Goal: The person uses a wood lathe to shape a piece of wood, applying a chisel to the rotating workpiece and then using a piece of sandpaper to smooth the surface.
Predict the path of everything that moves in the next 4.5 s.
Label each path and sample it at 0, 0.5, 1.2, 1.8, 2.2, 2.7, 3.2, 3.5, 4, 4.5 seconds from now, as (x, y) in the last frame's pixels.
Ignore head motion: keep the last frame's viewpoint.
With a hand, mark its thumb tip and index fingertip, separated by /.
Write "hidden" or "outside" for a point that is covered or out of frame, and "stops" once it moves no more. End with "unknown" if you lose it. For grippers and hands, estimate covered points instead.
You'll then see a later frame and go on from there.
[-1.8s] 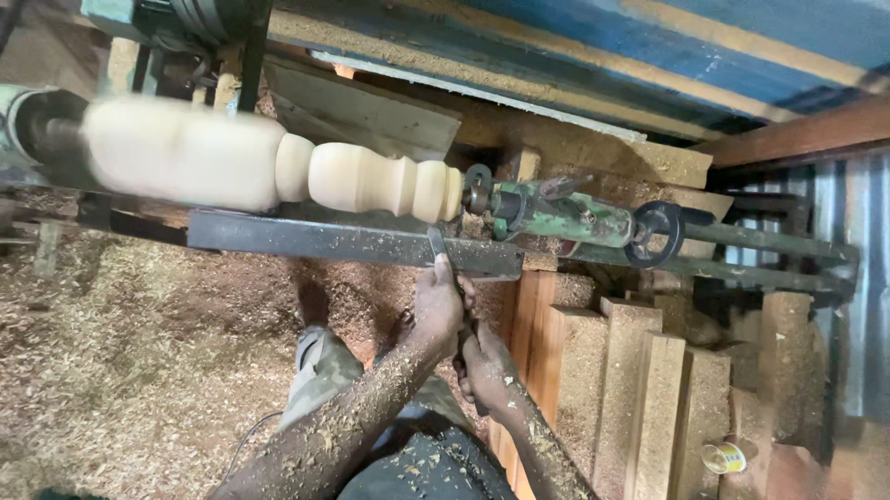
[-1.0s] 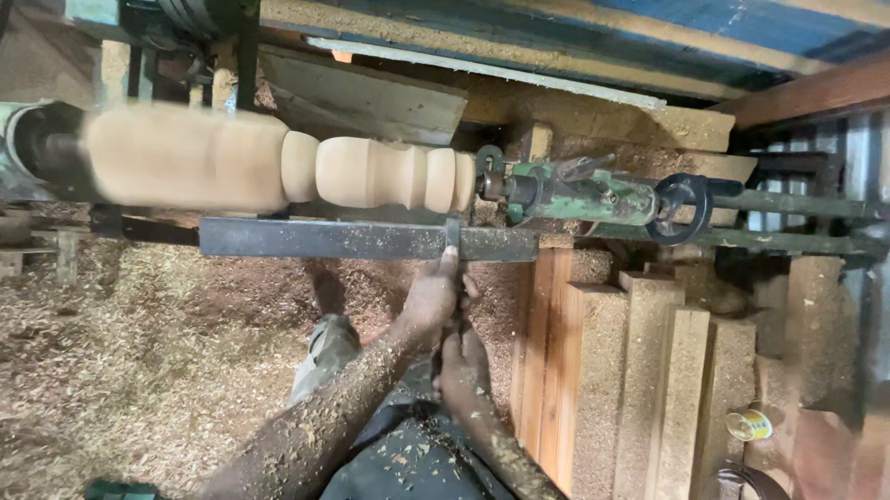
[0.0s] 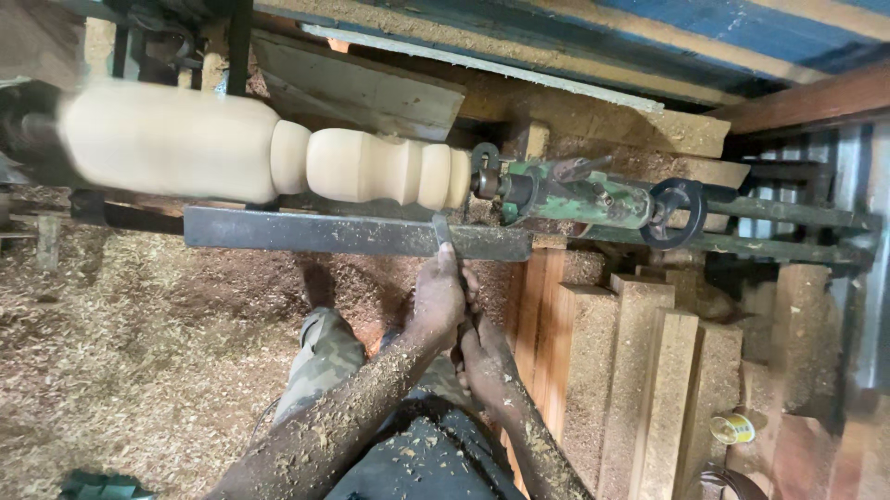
narrow flat steel chisel: (459, 299) (456, 298) (442, 294) (474, 291) (481, 287) (445, 298) (463, 297) (471, 297) stops
left hand: (444, 247)/(466, 266) (449, 248)/(468, 269) (456, 249)/(475, 277) (464, 241)/(485, 264) (461, 240)/(485, 261) (459, 245)/(477, 274) (462, 244)/(485, 274) (453, 243)/(481, 274) (455, 251)/(489, 275) (463, 250)/(485, 272)
right hand: (466, 318)/(453, 323) (462, 328)/(450, 332) (437, 327)/(428, 332) (490, 322)/(481, 322) (495, 319)/(483, 319) (442, 319)/(431, 326) (469, 324)/(458, 335) (491, 311)/(471, 338) (490, 317)/(479, 331) (484, 317)/(469, 330)

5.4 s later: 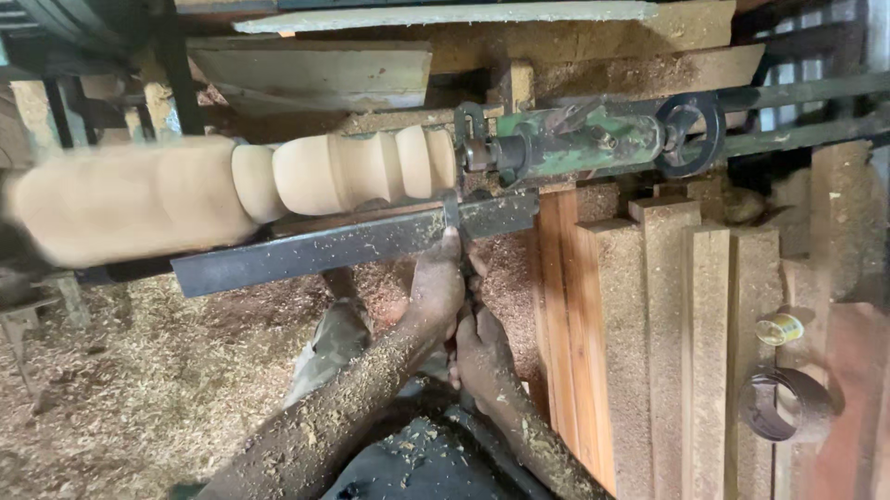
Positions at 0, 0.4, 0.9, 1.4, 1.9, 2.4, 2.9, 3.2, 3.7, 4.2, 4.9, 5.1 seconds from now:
narrow flat steel chisel: (459, 283) (475, 283) (474, 280) (470, 277) (464, 278) (477, 280) (501, 275) (495, 269) (466, 278) (487, 280) (472, 283) (467, 284)
left hand: (449, 237)/(471, 252) (454, 236)/(481, 258) (446, 236)/(472, 250) (446, 229)/(477, 256) (454, 233)/(476, 249) (473, 232)/(499, 251) (477, 226)/(505, 250) (468, 223)/(498, 242) (466, 229)/(490, 251) (454, 225)/(484, 242) (441, 230)/(472, 246) (445, 230)/(473, 244)
right hand: (465, 308)/(455, 324) (489, 298)/(475, 295) (488, 294)/(476, 304) (484, 298)/(468, 300) (472, 307)/(463, 319) (485, 297)/(472, 318) (518, 289)/(508, 307) (512, 289)/(503, 301) (471, 304)/(461, 317) (493, 283)/(490, 309) (482, 288)/(474, 313) (478, 294)/(462, 299)

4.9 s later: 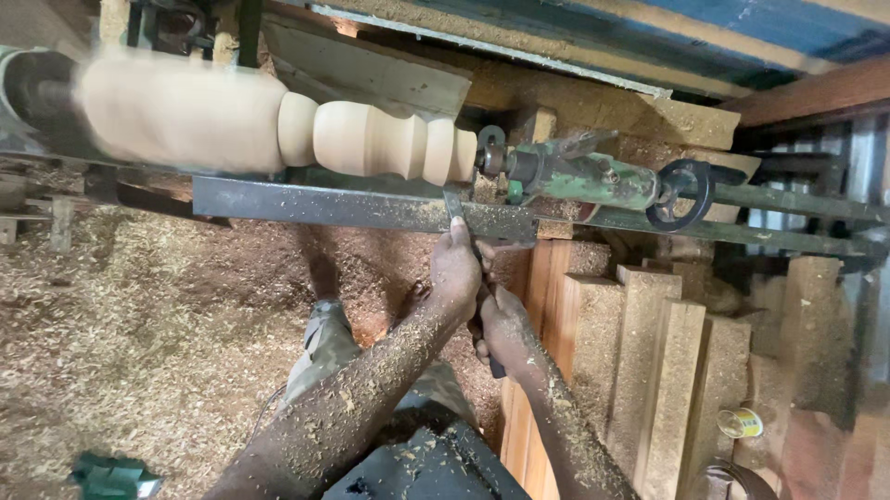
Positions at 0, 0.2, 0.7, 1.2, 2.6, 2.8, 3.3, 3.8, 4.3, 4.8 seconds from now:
narrow flat steel chisel: (473, 278) (468, 278) (455, 273) (455, 306) outside outside outside outside hidden hidden
wide dark steel chisel: hidden hidden hidden hidden outside outside outside outside (334, 470) (493, 342)
left hand: (454, 222)/(479, 243) (458, 222)/(482, 242) (469, 224)/(487, 251) (413, 239)/(442, 250) outside outside outside outside (226, 390)/(259, 408) (474, 299)/(499, 312)
right hand: (482, 282)/(469, 305) (477, 287)/(460, 289) (456, 289)/(439, 302) (458, 339)/(458, 332) outside outside outside (3, 483)/outside outside/(390, 441) (485, 394)/(508, 358)

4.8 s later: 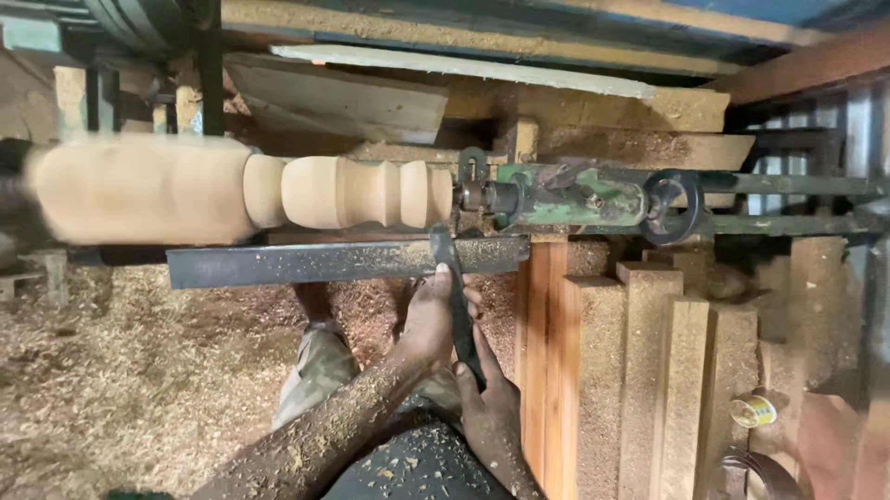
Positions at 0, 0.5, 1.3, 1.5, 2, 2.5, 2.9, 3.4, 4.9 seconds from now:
wide dark steel chisel: (459, 308) (449, 297) (448, 294) (448, 293) (444, 296) (442, 298) stops
left hand: (441, 270)/(468, 281) (440, 264)/(464, 284) (428, 258)/(461, 281) (425, 258)/(458, 277) (428, 262)/(454, 276) (427, 261)/(454, 281) (427, 261)/(454, 285) (428, 261)/(453, 281) (445, 267)/(464, 299)
right hand: (458, 365)/(482, 328) (446, 365)/(471, 332) (464, 355)/(480, 314) (466, 354)/(478, 310) (465, 355)/(480, 310) (460, 359)/(474, 318) (449, 355)/(472, 322) (444, 358)/(469, 325) (410, 369)/(441, 336)

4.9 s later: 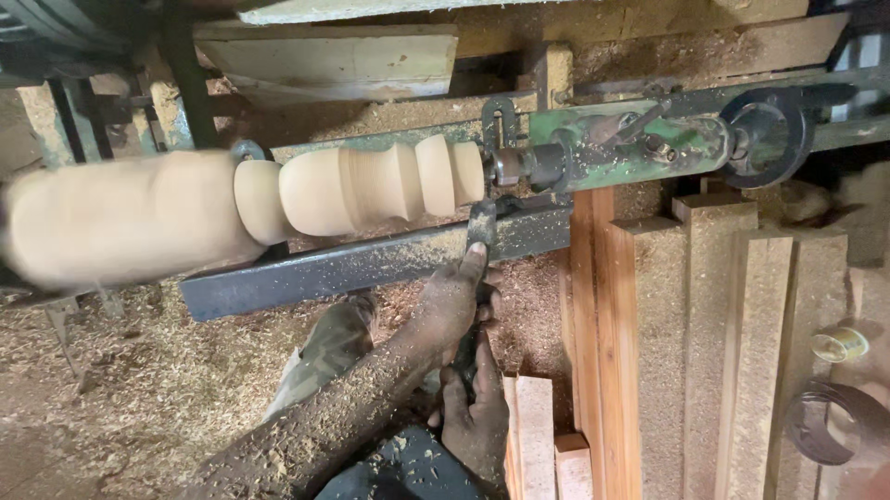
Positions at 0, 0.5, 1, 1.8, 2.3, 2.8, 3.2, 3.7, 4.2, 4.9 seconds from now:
wide dark steel chisel: (471, 299) (479, 301) (495, 289) (501, 287) (492, 291) (490, 288) (488, 285) (521, 274) (494, 292) (514, 279)
left hand: (473, 250)/(500, 284) (469, 251)/(493, 273) (462, 242)/(494, 269) (470, 249)/(492, 259) (468, 246)/(494, 275) (475, 241)/(505, 283) (472, 236)/(503, 278) (476, 233)/(521, 256) (477, 239)/(507, 269) (478, 227)/(521, 257)
right hand: (445, 371)/(476, 326) (469, 378)/(501, 333) (509, 361)/(522, 307) (535, 350)/(543, 296) (517, 365)/(525, 310) (497, 361)/(520, 320) (499, 361)/(517, 308) (551, 330)/(556, 282) (511, 365)/(520, 305) (535, 342)/(541, 286)

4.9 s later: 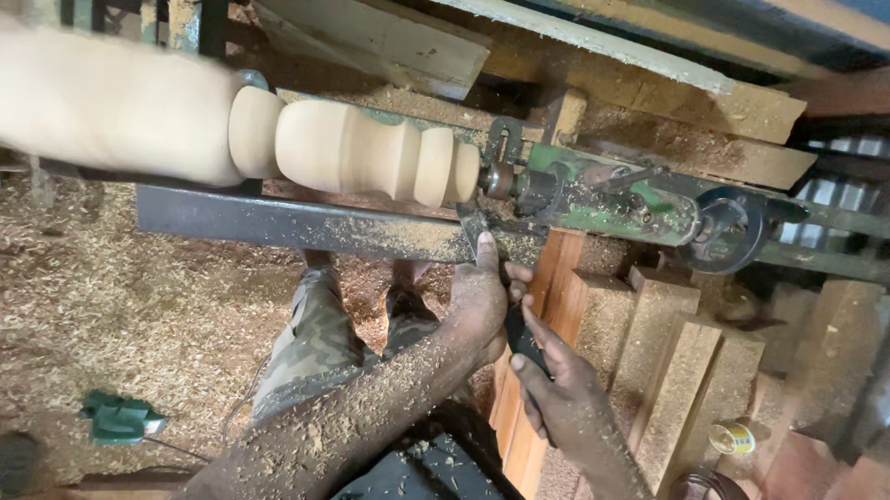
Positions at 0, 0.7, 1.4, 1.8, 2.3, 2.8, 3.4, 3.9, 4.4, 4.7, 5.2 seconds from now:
wide dark steel chisel: (503, 296) (458, 323) (446, 314) (439, 313) (431, 310) (445, 311) (453, 313) (445, 309) stops
left hand: (482, 238)/(515, 277) (444, 274)/(471, 285) (438, 263)/(456, 287) (445, 266)/(464, 285) (440, 257)/(458, 287) (439, 259)/(461, 281) (453, 268)/(474, 279) (446, 272)/(477, 282) (451, 252)/(465, 288) (451, 252)/(467, 289) (455, 254)/(471, 294)
right hand: (509, 360)/(526, 309) (454, 392)/(482, 345) (440, 386)/(470, 343) (421, 382)/(451, 342) (405, 374)/(441, 342) (436, 382)/(468, 342) (441, 377)/(476, 351) (428, 383)/(461, 350) (422, 376)/(457, 345) (418, 378)/(453, 347) (413, 380)/(448, 350)

